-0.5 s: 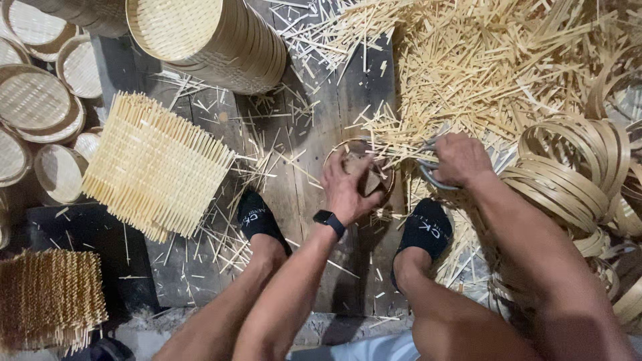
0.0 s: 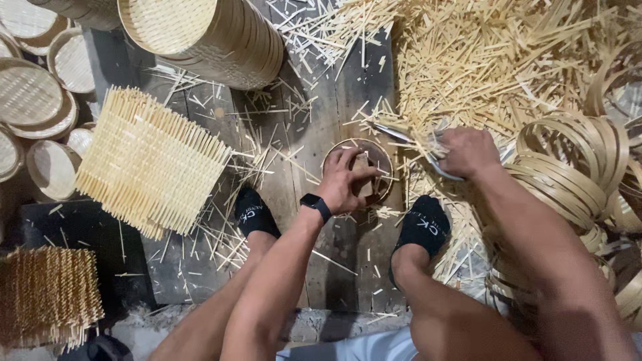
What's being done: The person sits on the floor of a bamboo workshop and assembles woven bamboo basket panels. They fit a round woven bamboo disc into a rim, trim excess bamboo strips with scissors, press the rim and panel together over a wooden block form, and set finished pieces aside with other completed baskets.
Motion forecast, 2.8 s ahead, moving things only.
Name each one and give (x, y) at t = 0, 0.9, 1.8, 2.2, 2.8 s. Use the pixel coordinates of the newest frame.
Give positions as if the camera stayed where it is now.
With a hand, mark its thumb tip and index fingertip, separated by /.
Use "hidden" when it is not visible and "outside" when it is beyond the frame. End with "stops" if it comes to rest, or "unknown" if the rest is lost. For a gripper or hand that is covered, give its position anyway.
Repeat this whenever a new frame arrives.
large metal scissors: (425, 149) (468, 102) stops
round bamboo basket rim: (358, 173) (372, 178) (373, 175) (371, 167) (364, 165)
square wooden block: (363, 175) (375, 180) (378, 177) (370, 162) (364, 162)
left hand: (365, 203)/(378, 174) (368, 138)/(359, 141) (348, 161)/(344, 161) (341, 157)/(341, 156) (352, 185)/(354, 179)
right hand: (443, 158)/(444, 148) (395, 157)/(402, 149) (406, 168)/(406, 166) (405, 164)/(401, 169) (392, 181)/(390, 187)

